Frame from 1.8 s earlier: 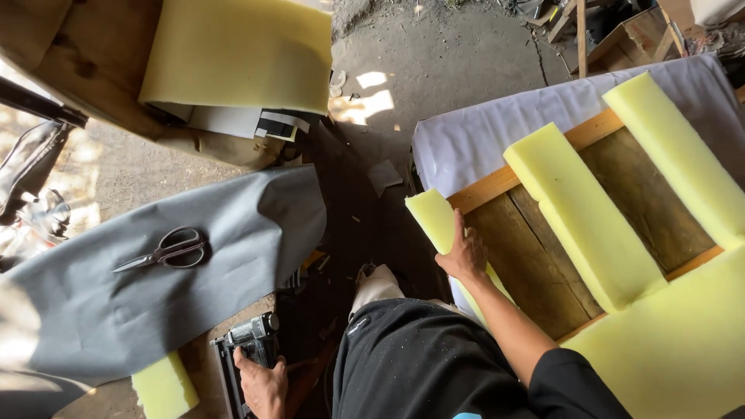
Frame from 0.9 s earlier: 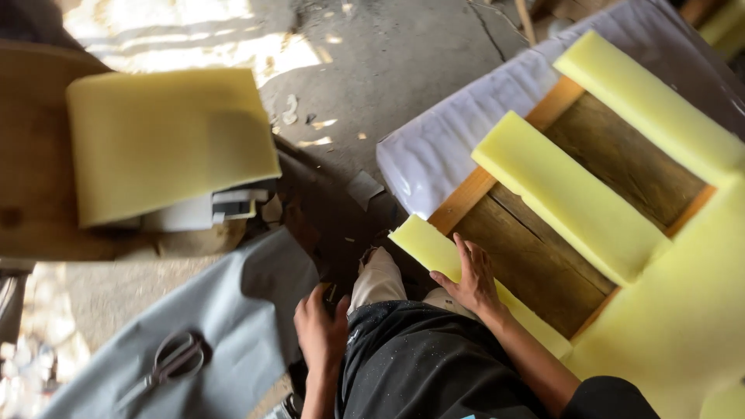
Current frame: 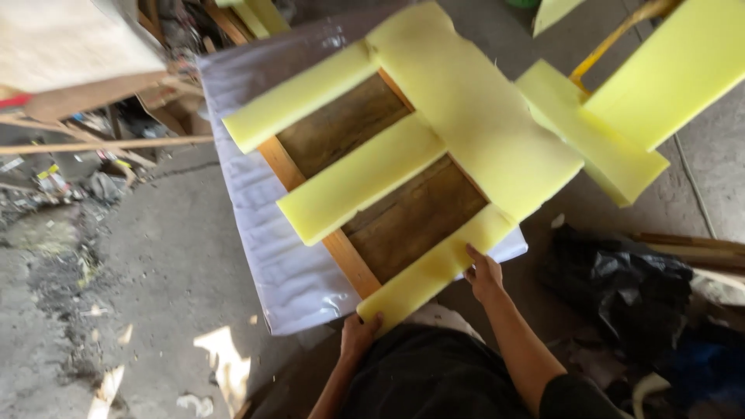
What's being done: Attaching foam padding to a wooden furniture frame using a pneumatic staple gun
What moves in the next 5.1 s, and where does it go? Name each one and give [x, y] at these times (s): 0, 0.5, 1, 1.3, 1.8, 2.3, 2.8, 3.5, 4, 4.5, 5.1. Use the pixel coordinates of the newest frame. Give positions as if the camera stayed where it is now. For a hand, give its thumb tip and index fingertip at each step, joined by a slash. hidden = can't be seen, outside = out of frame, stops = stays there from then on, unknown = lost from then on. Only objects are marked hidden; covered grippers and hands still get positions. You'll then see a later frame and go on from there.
wooden frame padded with yellow foam: [407, 151] [404, 150] [404, 152] [407, 147] [405, 152] [403, 153] [404, 149] [365, 170] [345, 186] [399, 155] [399, 155]
left hand: [382, 314]/[375, 322] [383, 313]/[375, 320] [382, 312]/[376, 314] [383, 309]/[375, 318] [386, 310]/[376, 314] [385, 306]/[373, 311] [387, 308]/[377, 310] [382, 306]/[388, 308] [381, 307]/[384, 308] [420, 411]/[409, 417] outside
right hand: [467, 245]/[471, 250] [472, 237]/[474, 245] [487, 224]/[488, 229] [487, 219]/[514, 231] [400, 323]/[371, 287] [399, 316]/[369, 297] [414, 311]/[372, 294] [388, 306]/[365, 292] [376, 307]/[358, 289] [377, 311]/[356, 301] [383, 318]/[356, 303]

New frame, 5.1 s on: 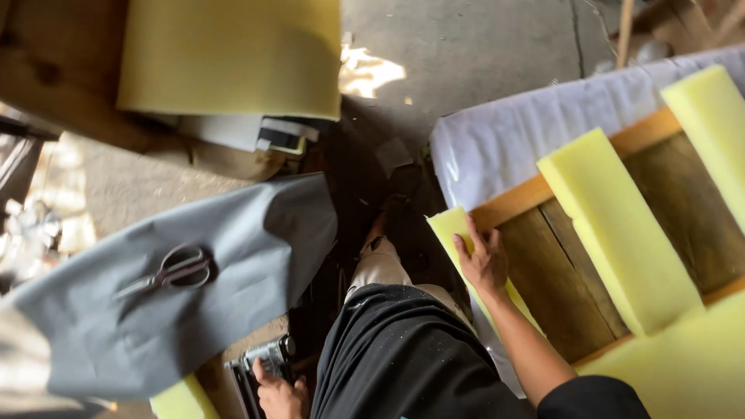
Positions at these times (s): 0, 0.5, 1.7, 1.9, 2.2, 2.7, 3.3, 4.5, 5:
pneumatic staple gun: [261, 370] [285, 324] [471, 214] [468, 217] [475, 225] [458, 230] [422, 241] [367, 248] [355, 182]
left hand: [303, 379]/[252, 362] [301, 339]/[287, 333] [437, 225]/[427, 225] [431, 227]/[420, 226] [441, 227]/[431, 226] [428, 232]/[421, 227] [409, 255]/[400, 240] [355, 268]/[354, 258] [349, 207]/[343, 202]
right hand: [455, 238]/[469, 212] [447, 248]/[476, 216] [442, 246]/[474, 222] [442, 248]/[474, 218] [441, 248]/[473, 216] [441, 249]/[474, 217] [443, 239]/[468, 204] unknown

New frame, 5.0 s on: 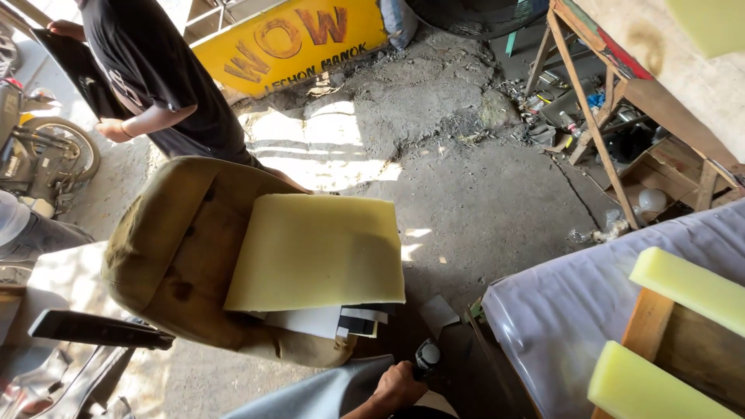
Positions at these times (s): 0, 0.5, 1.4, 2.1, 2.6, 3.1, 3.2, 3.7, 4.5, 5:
pneumatic staple gun: [426, 360] [440, 350] [500, 332] [508, 323] [507, 326] [544, 313] [571, 307] [601, 320] [622, 330] [616, 335]
left hand: [421, 385]/[412, 379] [435, 372]/[428, 367] [497, 357]/[488, 344] [502, 349]/[516, 315] [503, 356]/[517, 318] [539, 322]/[538, 309] [561, 311]/[562, 306] [587, 319]/[575, 321] [614, 326]/[595, 327] [606, 331]/[589, 332]

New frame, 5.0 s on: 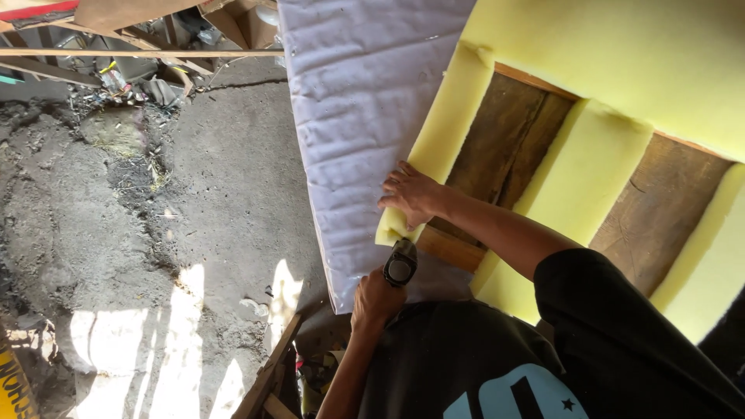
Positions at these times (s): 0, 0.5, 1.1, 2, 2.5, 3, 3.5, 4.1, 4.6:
pneumatic staple gun: [400, 264] [403, 279] [389, 290] [414, 284] [425, 296] [474, 319] [484, 307] [507, 317] [528, 321]
wooden frame padded with yellow foam: [594, 163] [599, 159] [605, 163] [606, 167] [602, 164] [606, 162] [612, 166] [598, 162] [602, 164]
left hand: [396, 284]/[394, 285] [405, 309]/[393, 282] [405, 316]/[396, 320] [428, 313]/[417, 273] [441, 323]/[417, 294] [479, 351]/[470, 349] [489, 334]/[483, 336] [515, 340]/[504, 347] [538, 344]/[518, 336]
right hand: [410, 231]/[382, 205] [553, 248]/[613, 239] [558, 260]/[559, 248] [572, 248]/[560, 244] [568, 246]/[559, 244] [570, 248]/[565, 241] [573, 247]/[567, 246] [555, 245]/[558, 245] [558, 250]/[559, 241]

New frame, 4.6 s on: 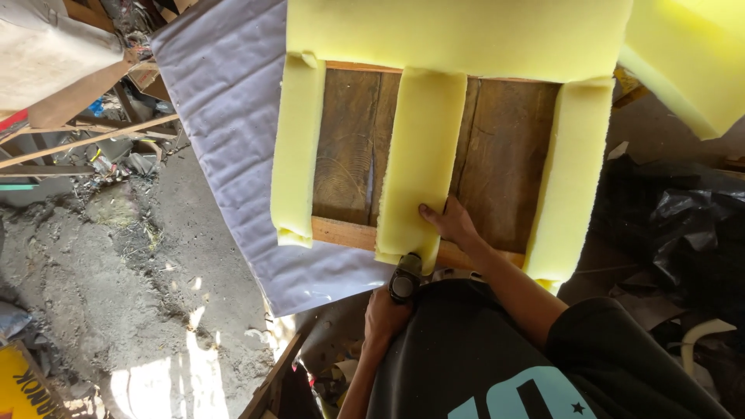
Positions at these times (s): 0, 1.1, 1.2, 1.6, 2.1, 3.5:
pneumatic staple gun: [405, 279] [414, 302] [403, 302] [396, 298] [404, 307] outside
wooden frame padded with yellow foam: [430, 119] [423, 141] [416, 149] [413, 172] [393, 203] [451, 205]
left hand: [412, 298]/[402, 296] [421, 326]/[414, 315] [411, 329]/[402, 320] [396, 334]/[393, 323] [407, 342]/[398, 330] outside
right hand: [421, 208]/[436, 199] [422, 219]/[445, 198] [420, 236]/[441, 202] [435, 251]/[450, 215] [546, 244]/[552, 241] [538, 193]/[532, 197]

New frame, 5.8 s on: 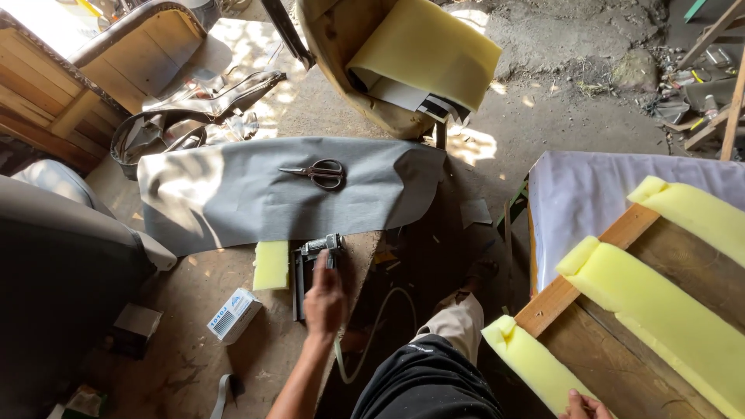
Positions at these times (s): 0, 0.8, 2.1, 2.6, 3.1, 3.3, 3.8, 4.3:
thin blade with red tip: hidden [460, 302] [480, 348] [469, 345] [476, 344] [464, 353] stops
left hand: [331, 275]/[324, 255] [420, 335]/[426, 318] [476, 357]/[477, 354] [458, 359]/[460, 357] [466, 357]/[466, 357] [449, 371]/[450, 371] [451, 371]/[449, 373] [450, 388]/[439, 382]

